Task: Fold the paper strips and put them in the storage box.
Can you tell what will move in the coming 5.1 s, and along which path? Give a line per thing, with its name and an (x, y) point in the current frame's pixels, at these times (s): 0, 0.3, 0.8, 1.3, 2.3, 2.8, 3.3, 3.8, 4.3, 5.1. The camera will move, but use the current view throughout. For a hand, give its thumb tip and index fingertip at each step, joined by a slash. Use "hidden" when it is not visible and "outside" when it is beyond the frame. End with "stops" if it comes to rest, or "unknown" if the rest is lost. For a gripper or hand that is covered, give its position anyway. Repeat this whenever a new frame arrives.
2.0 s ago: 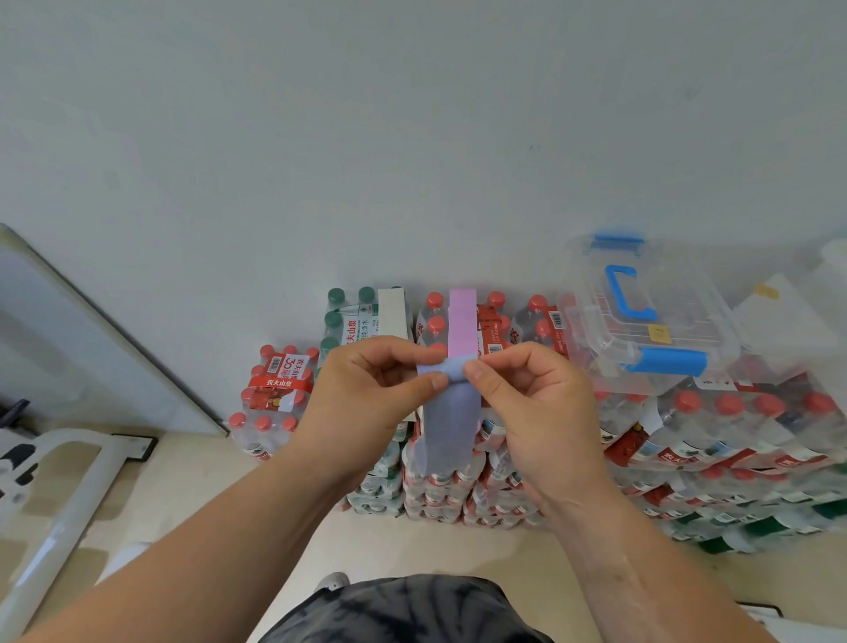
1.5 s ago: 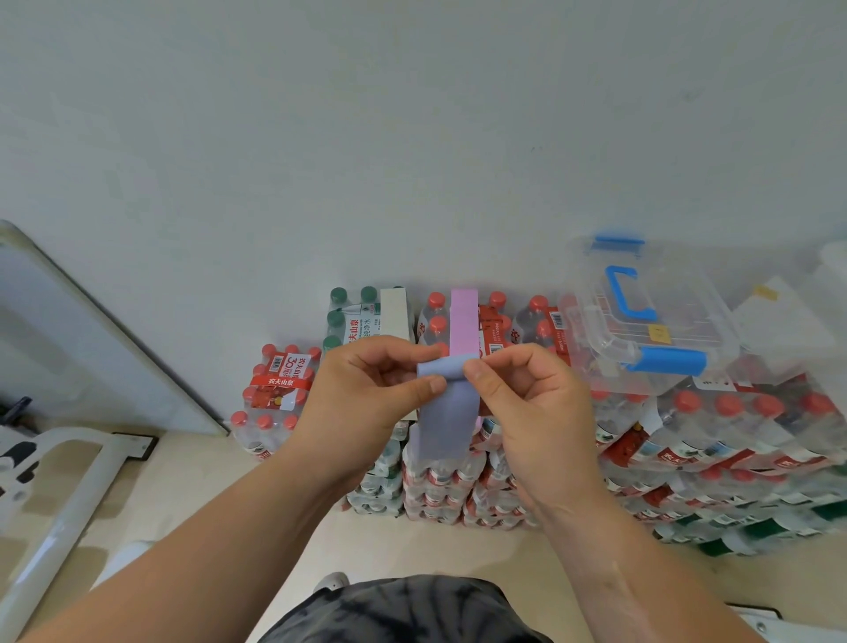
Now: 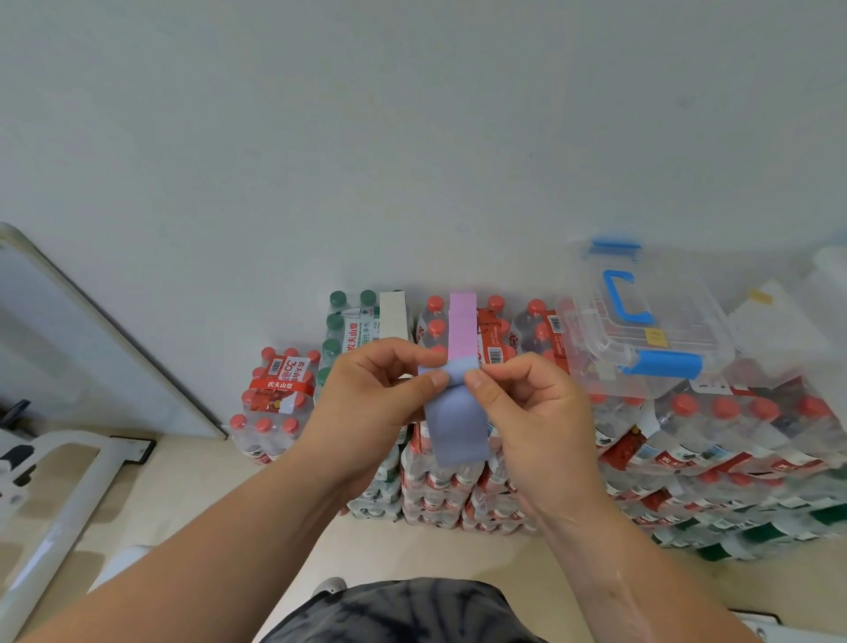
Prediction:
light blue paper strip: (455, 411) (456, 403) (458, 401) (447, 401) (465, 411) (465, 409) (467, 399) (463, 400) (467, 399) (459, 375)
left hand: (449, 371)/(448, 362) (445, 375)/(448, 351) (444, 377)/(443, 362) (445, 376)/(443, 357) (454, 370)/(453, 361) (458, 381)/(453, 362) (457, 382)/(455, 356) (451, 378)/(452, 369) (453, 390)/(460, 373) (451, 366)/(459, 359)
right hand: (472, 371)/(476, 377) (473, 364)/(479, 375) (473, 364)/(477, 369) (468, 371)/(473, 371) (476, 370)/(485, 378) (474, 371)/(482, 380) (482, 367)/(485, 349) (475, 371)/(479, 360) (481, 376)/(483, 379) (474, 367)/(479, 364)

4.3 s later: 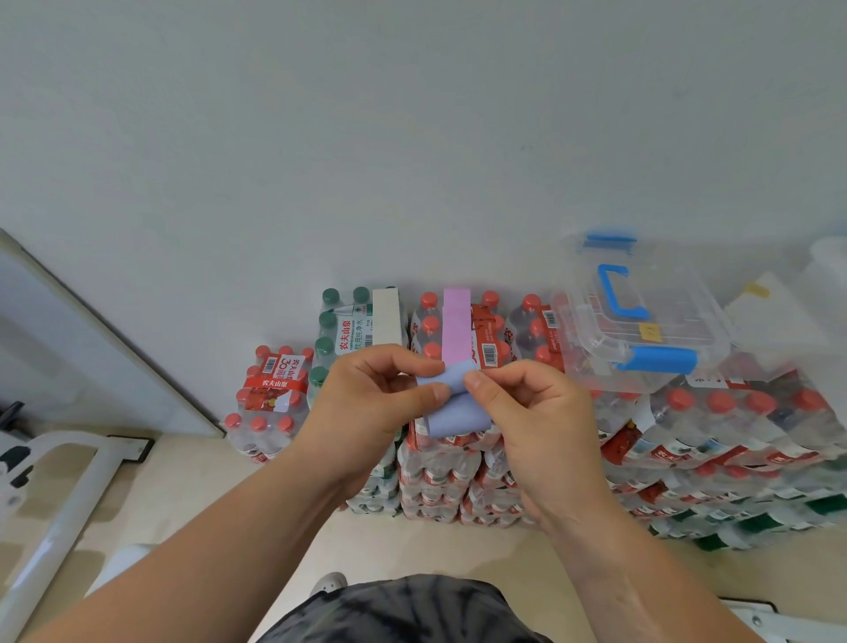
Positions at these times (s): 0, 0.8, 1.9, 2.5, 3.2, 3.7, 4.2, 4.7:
light blue paper strip: (455, 400) (449, 375) (488, 325) (782, 377) outside outside outside outside
left hand: (442, 391)/(447, 374) (441, 366)/(449, 358) (483, 325)/(510, 306) (786, 385)/(812, 350) outside outside outside outside
right hand: (470, 376)/(471, 380) (464, 366)/(468, 363) (498, 324)/(510, 317) (802, 377)/(835, 372) outside outside outside outside

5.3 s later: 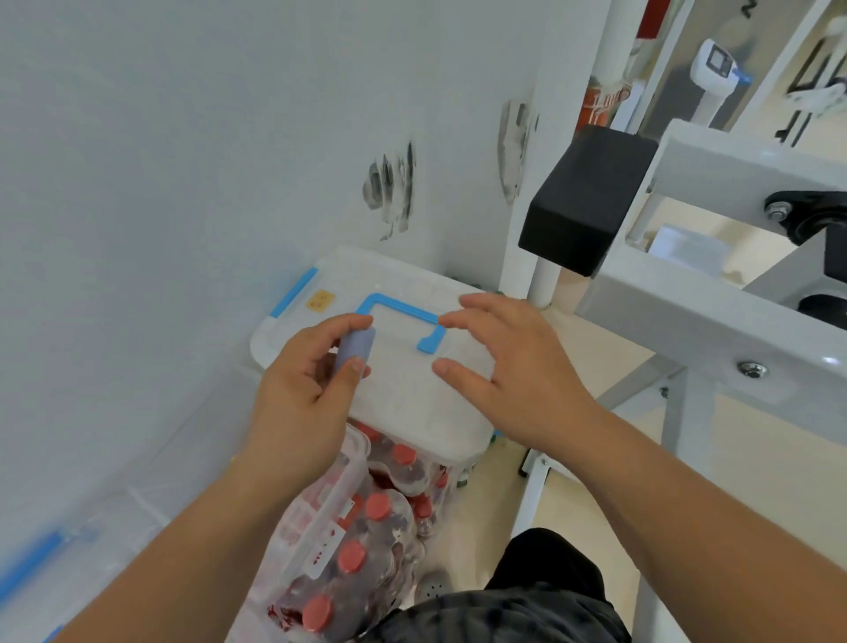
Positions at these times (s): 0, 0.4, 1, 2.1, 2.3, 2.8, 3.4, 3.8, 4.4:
light blue paper strip: (355, 347) (278, 333) (277, 310) (270, 323) (271, 324) (308, 325) (344, 352) (334, 350) (368, 379)
white box lid with blue handle: (394, 347) (396, 342) (409, 345) (426, 355) (429, 354) (423, 352) (420, 352) (414, 355) (417, 311)
translucent white storage box with blue latches: (397, 404) (393, 403) (391, 400) (410, 409) (409, 408) (413, 412) (413, 412) (413, 412) (414, 396)
left hand: (353, 354)/(368, 320) (280, 334)/(292, 302) (278, 316)/(290, 283) (269, 325)/(281, 294) (271, 329)/(283, 295) (300, 337)/(315, 298) (334, 364)/(354, 328) (326, 359)/(345, 324) (361, 386)/(380, 352)
right hand: (436, 356)/(437, 313) (411, 403)/(413, 329) (346, 295)/(365, 248) (324, 329)/(333, 288) (325, 328)/(325, 284) (435, 324)/(448, 308) (448, 320)/(464, 316) (452, 347)/(458, 343) (466, 312)/(472, 323)

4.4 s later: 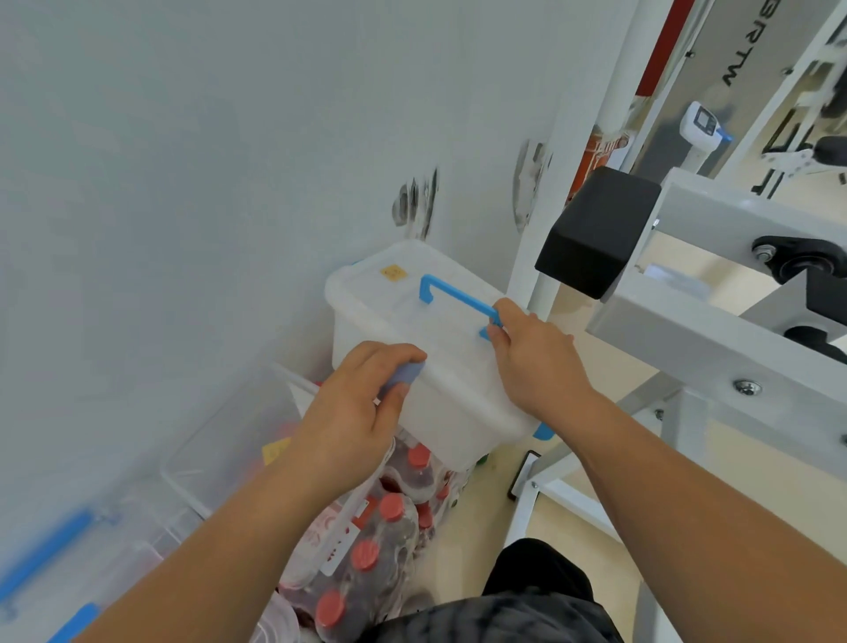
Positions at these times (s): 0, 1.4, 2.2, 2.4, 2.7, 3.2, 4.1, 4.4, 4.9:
light blue paper strip: (404, 375) (434, 404) (421, 381) (418, 375) (319, 346) (224, 370) (395, 329) (441, 304) (438, 310)
white box lid with blue handle: (443, 318) (460, 301) (471, 327) (470, 342) (419, 354) (332, 431) (291, 504) stops
translucent white storage box with blue latches: (437, 398) (432, 360) (482, 302) stops
left hand: (397, 381)/(416, 351) (438, 402)/(452, 398) (421, 387)/(446, 384) (412, 373)/(428, 372) (327, 344)/(337, 322) (230, 365)/(250, 341) (403, 323)/(415, 315) (448, 300)/(454, 297) (445, 304)/(449, 305)
right hand: (491, 321)/(495, 332) (504, 302)/(510, 311) (510, 323)/(510, 333) (513, 332)/(516, 343) (462, 338)/(464, 345) (368, 402)/(353, 399) (467, 346)/(461, 341) (473, 318)/(473, 341) (465, 309)/(460, 326)

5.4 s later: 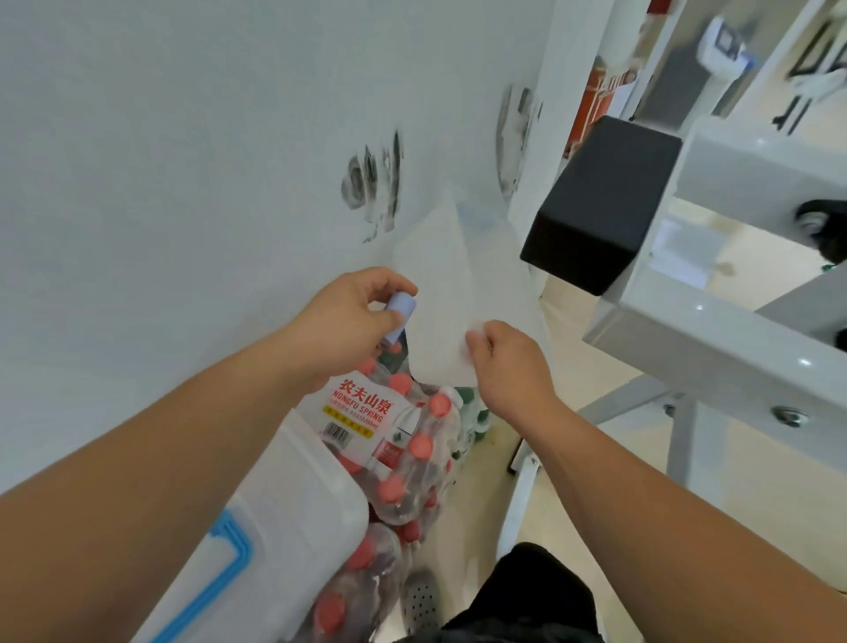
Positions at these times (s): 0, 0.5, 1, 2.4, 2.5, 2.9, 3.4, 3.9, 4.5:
light blue paper strip: (398, 313) (334, 380) (347, 390) (314, 414) (322, 424) (300, 425) (302, 425) (305, 426) (321, 424)
translucent white storage box with blue latches: (470, 292) (417, 344) (395, 405) (348, 361) (341, 358) (342, 356) (343, 356) (330, 359) (323, 366)
left hand: (401, 311)/(421, 295) (336, 373)/(358, 346) (347, 388)/(377, 361) (279, 439)/(243, 359) (280, 439)/(244, 359) (284, 441)/(248, 360) (283, 437)/(246, 358) (284, 439)/(246, 360) (282, 436)/(245, 353)
right hand: (476, 327)/(483, 358) (455, 432)/(458, 429) (454, 501)/(453, 448) (309, 420)/(327, 410) (312, 427)/(328, 420) (304, 427)/(324, 425) (308, 433)/(315, 420) (310, 432)/(315, 419) (325, 397)/(313, 402)

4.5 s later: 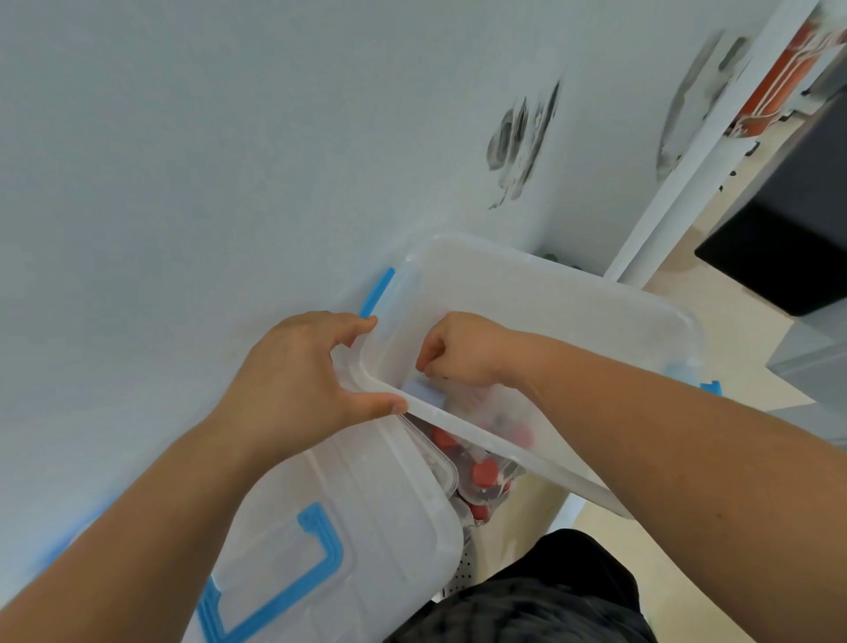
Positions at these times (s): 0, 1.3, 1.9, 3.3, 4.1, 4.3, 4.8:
white box lid with blue handle: (324, 537) (249, 571) (429, 425) (536, 362) (556, 357) (536, 357) (519, 352)
translucent white storage box with blue latches: (529, 358) outside outside (522, 481) (530, 452) (512, 445) (491, 433)
left hand: (406, 403)/(376, 310) (133, 585)/(110, 535) (244, 458)/(215, 373) (434, 309)/(406, 259) (428, 296)/(400, 238) (398, 294)/(404, 237) (401, 300)/(403, 254)
right hand: (434, 366)/(419, 369) (375, 452)/(376, 421) (647, 376)/(648, 343) (673, 423)/(717, 387) (700, 429)/(739, 392) (670, 430)/(718, 394) (624, 415)/(682, 397)

